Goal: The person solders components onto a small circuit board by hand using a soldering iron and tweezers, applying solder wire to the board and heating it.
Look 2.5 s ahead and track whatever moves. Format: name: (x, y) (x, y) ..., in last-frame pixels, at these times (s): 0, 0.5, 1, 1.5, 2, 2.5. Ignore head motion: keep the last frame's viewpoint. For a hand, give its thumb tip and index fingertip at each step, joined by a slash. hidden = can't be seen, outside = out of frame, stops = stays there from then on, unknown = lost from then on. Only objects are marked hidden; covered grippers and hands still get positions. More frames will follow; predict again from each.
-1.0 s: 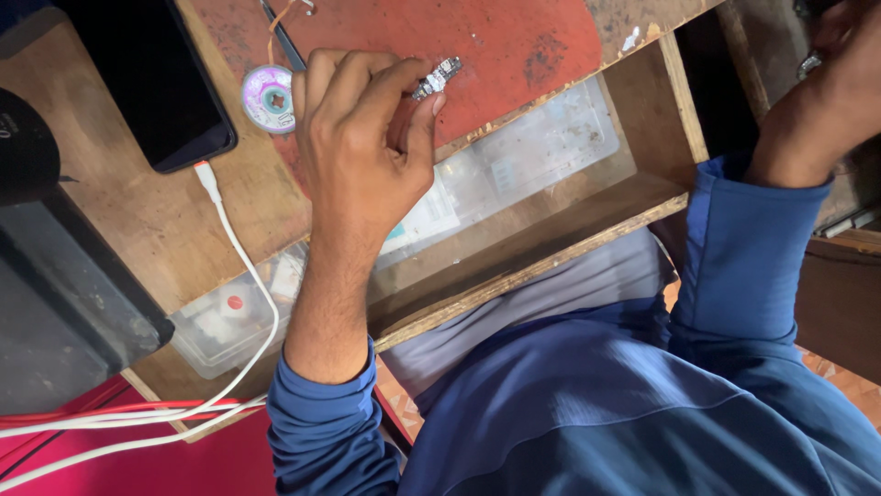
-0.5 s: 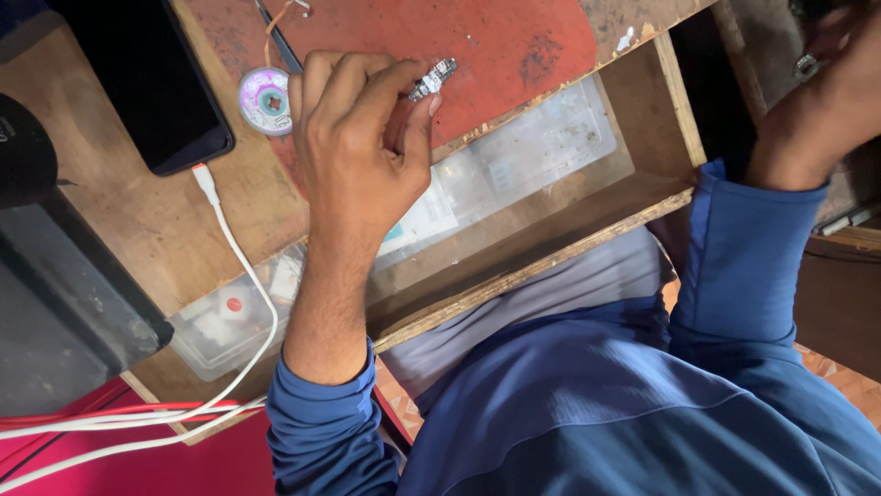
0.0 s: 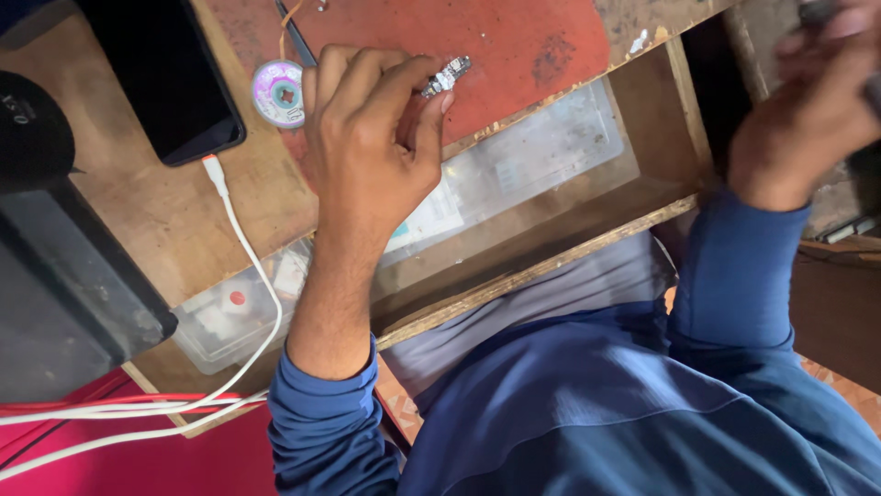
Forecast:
dark gray soldering iron: (871, 92) (605, 152) (602, 156) (601, 156) (600, 159) (595, 161)
right hand: (857, 30)/(822, 31) (524, 108)/(522, 89) (521, 111)/(516, 96) (522, 114)/(517, 96) (519, 114)/(513, 97) (512, 118)/(503, 100)

